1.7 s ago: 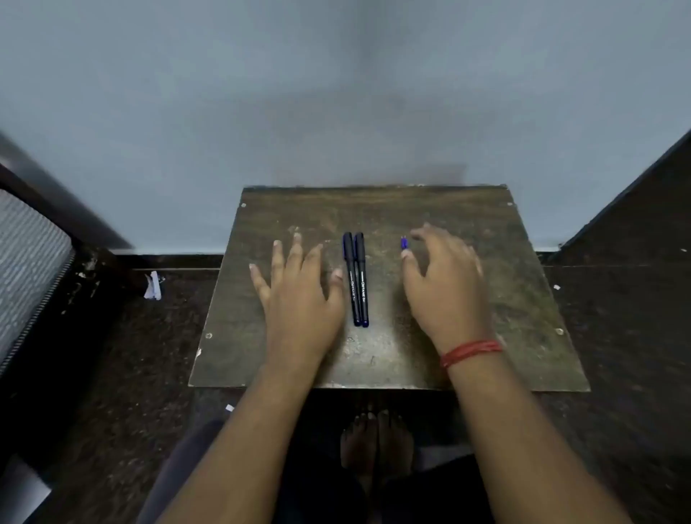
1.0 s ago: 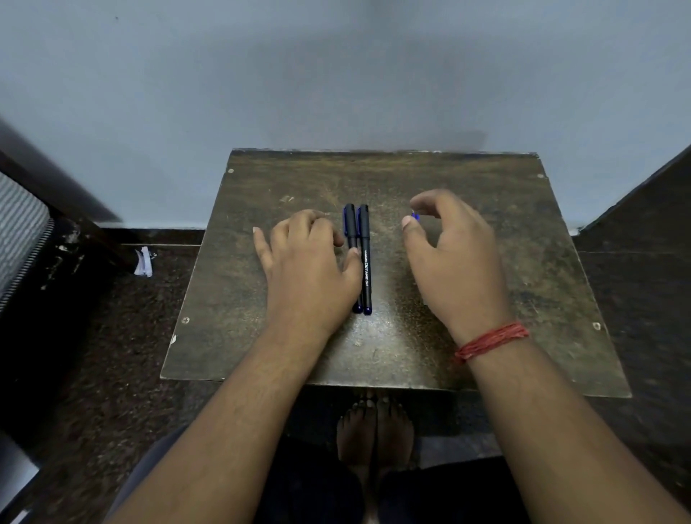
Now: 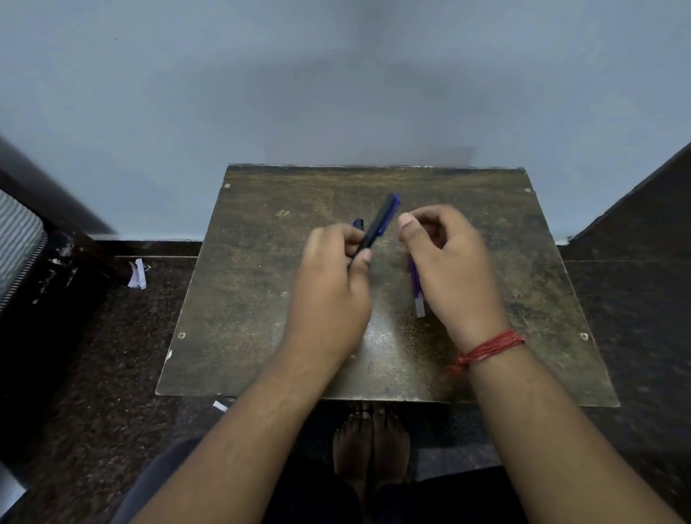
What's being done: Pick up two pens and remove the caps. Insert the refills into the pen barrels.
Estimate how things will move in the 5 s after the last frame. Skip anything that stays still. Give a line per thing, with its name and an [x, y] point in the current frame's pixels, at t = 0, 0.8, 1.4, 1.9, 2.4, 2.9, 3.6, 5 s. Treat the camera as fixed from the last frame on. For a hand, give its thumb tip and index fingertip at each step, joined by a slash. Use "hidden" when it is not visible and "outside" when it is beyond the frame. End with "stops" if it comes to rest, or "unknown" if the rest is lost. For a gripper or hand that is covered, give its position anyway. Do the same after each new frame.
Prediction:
black pen: [360, 251] [402, 280] [349, 244] [372, 251] [387, 259] [378, 271] [385, 271] [383, 275]
black pen cap with blue clip: [383, 215] [487, 197] [437, 242] hidden hidden hidden hidden hidden
black and blue pen grip section: hidden [421, 259] [355, 219] [383, 226] [400, 233] [398, 227] [398, 231] [398, 233]
left hand: [364, 248]/[367, 239] [403, 276]/[409, 294] [349, 238]/[363, 250] [375, 249]/[385, 258] [383, 252]/[389, 273] [377, 252]/[393, 253] [383, 245]/[396, 260] [380, 254]/[397, 258]
right hand: [403, 215]/[402, 223] [485, 200]/[477, 196] [439, 239]/[450, 250] [411, 209]/[412, 235] [391, 225]/[392, 233] [400, 222]/[388, 218] [393, 226]/[400, 227] [392, 226]/[402, 228]

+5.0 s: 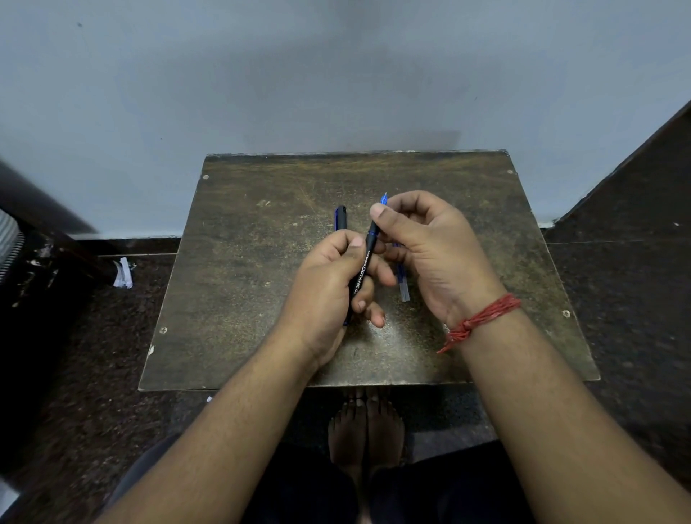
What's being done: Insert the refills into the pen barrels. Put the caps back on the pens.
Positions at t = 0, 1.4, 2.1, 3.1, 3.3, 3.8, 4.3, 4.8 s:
black pen: [365, 260] [366, 264] [370, 273] [365, 270] [363, 271] [371, 279] [367, 276] [366, 276]
black and blue pen grip section: [378, 217] [380, 221] [477, 184] [442, 238] stops
blue pen refill: hidden hidden [390, 225] [385, 220] [377, 226] [471, 191] [470, 246] [467, 253]
left hand: [362, 239]/[379, 242] [365, 238]/[383, 253] [371, 245]/[393, 248] [365, 242]/[388, 245] [362, 239]/[382, 249] [374, 247]/[390, 262] [370, 245]/[386, 258] [371, 245]/[385, 258]
right hand: [373, 210]/[383, 212] [383, 204]/[380, 204] [482, 168]/[479, 170] [435, 181]/[429, 200] [375, 202]/[382, 231] [500, 169]/[489, 177] [467, 207]/[465, 214] [456, 218]/[462, 220]

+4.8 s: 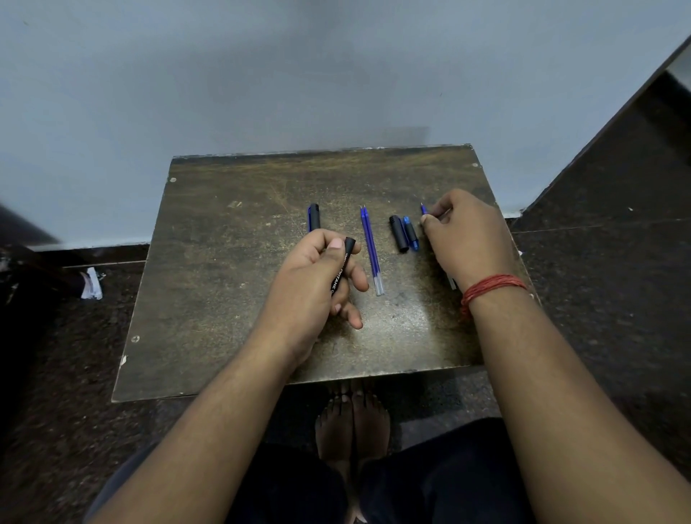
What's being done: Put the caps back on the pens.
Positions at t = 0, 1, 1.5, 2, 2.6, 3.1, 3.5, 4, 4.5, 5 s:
blue pen refill: [437, 244] [421, 205] [421, 205] hidden hidden hidden hidden hidden hidden hidden
blue pen refill: [374, 250] [373, 244] [365, 230] [356, 234] [400, 188] [393, 190] [359, 206] [353, 220] stops
left hand: [343, 241]/[358, 253] [335, 236]/[351, 247] [334, 234]/[349, 246] [333, 234]/[358, 233] [333, 234]/[347, 246] stops
right hand: [425, 211]/[431, 213] [378, 232]/[378, 231] [371, 238]/[377, 218] [351, 227]/[350, 218] [403, 182]/[405, 180] [397, 183]/[396, 182] [348, 215]/[350, 230] [356, 193]/[358, 218] [361, 190]/[361, 214] [417, 211]/[416, 209]

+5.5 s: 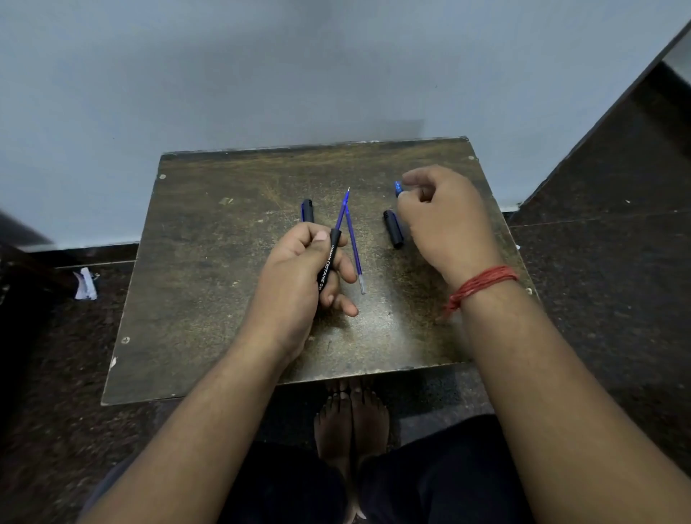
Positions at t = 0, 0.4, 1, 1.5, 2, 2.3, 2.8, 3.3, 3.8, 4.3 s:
black and blue pen grip section: [399, 192] [386, 177] [387, 177] [361, 199] [347, 211] stops
blue pen refill: [342, 211] [348, 212] [361, 217] [350, 228] hidden hidden hidden hidden hidden hidden
left hand: [327, 232]/[344, 243] [332, 232]/[347, 245] [342, 236]/[357, 250] [339, 235]/[355, 248] [331, 232]/[348, 242] [331, 231]/[347, 244] [331, 229]/[346, 238] stops
right hand: [405, 197]/[398, 179] [391, 172]/[390, 169] [393, 172]/[388, 168] [365, 197]/[355, 191] [351, 206]/[341, 205] [346, 207]/[343, 213] [349, 194]/[340, 198] [353, 186]/[343, 195] stops

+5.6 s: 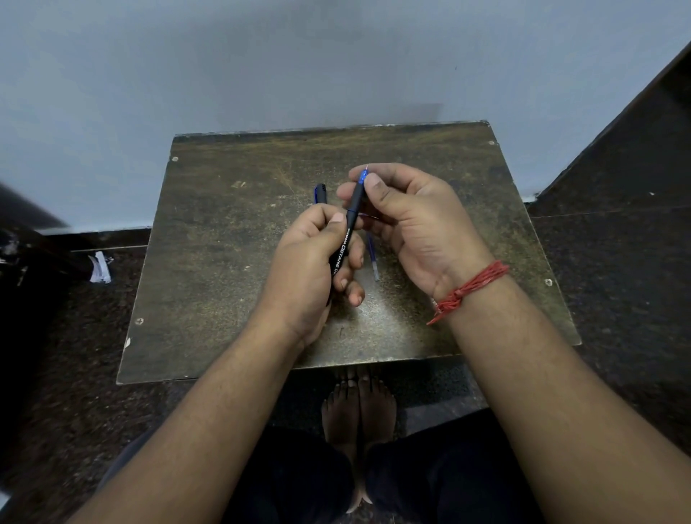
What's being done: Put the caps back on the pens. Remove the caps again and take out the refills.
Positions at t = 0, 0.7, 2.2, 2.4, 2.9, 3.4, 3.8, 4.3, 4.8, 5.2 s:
black pen: [347, 239] [348, 239] [331, 232] [339, 234] [358, 242] [345, 239] [337, 234] [341, 218] [429, 224] [427, 240]
black pen cap with blue clip: hidden hidden [385, 190] [393, 167] [407, 160] [363, 185] [349, 186] [344, 170] [425, 175] [417, 187]
black and blue pen grip section: [357, 194] [360, 197] [339, 183] [351, 187] [375, 204] hidden hidden hidden hidden hidden
left hand: [343, 214]/[358, 222] [349, 212]/[369, 229] [329, 207]/[351, 215] [338, 210]/[357, 220] [359, 220]/[376, 234] [345, 222]/[362, 230] [333, 218]/[345, 232] [324, 201]/[339, 229] [307, 199]/[313, 197] [302, 202]/[302, 197]
right hand: [368, 182]/[356, 180] [362, 179]/[357, 183] [391, 194]/[382, 190] [393, 170]/[388, 155] [407, 163]/[406, 148] [364, 189]/[361, 166] [350, 190]/[348, 173] [338, 189]/[346, 180] [424, 183]/[428, 183] [419, 180]/[434, 182]

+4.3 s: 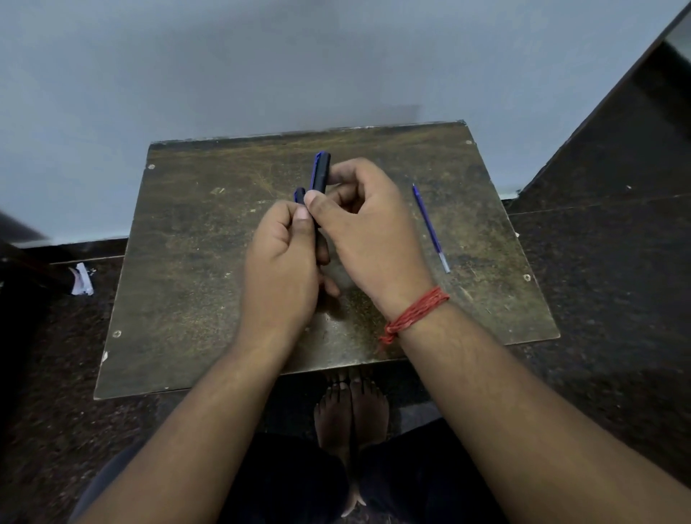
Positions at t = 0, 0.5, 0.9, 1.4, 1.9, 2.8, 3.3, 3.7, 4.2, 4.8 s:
black pen: [318, 221] [409, 225] [408, 240] hidden hidden hidden hidden hidden [409, 267] hidden
black pen: hidden [304, 244] [304, 244] [304, 237] [301, 242] [323, 237] [325, 246] [326, 239] [300, 241] [298, 241]
black pen cap with blue clip: [320, 174] [403, 176] [395, 189] hidden hidden hidden hidden hidden hidden hidden
black pen cap with blue clip: [299, 196] [299, 196] [299, 196] [299, 206] [308, 205] [343, 179] [337, 190] [347, 180] [380, 173] [364, 209]
left hand: [301, 205]/[317, 233] [283, 204]/[289, 201] [279, 206]/[279, 202] [310, 233]/[297, 233] [307, 239]/[300, 241] [316, 214]/[335, 230] [333, 219]/[350, 239] [332, 209]/[350, 235] [302, 212]/[328, 227] [296, 211]/[323, 225]
right hand: [314, 193]/[322, 184] [402, 184]/[406, 184] [397, 181]/[412, 183] [377, 174]/[384, 169] [360, 181]/[366, 174] [331, 192]/[331, 199] [331, 196]/[323, 200] [342, 192]/[332, 187] [375, 175]/[385, 163] [362, 203]/[377, 205]

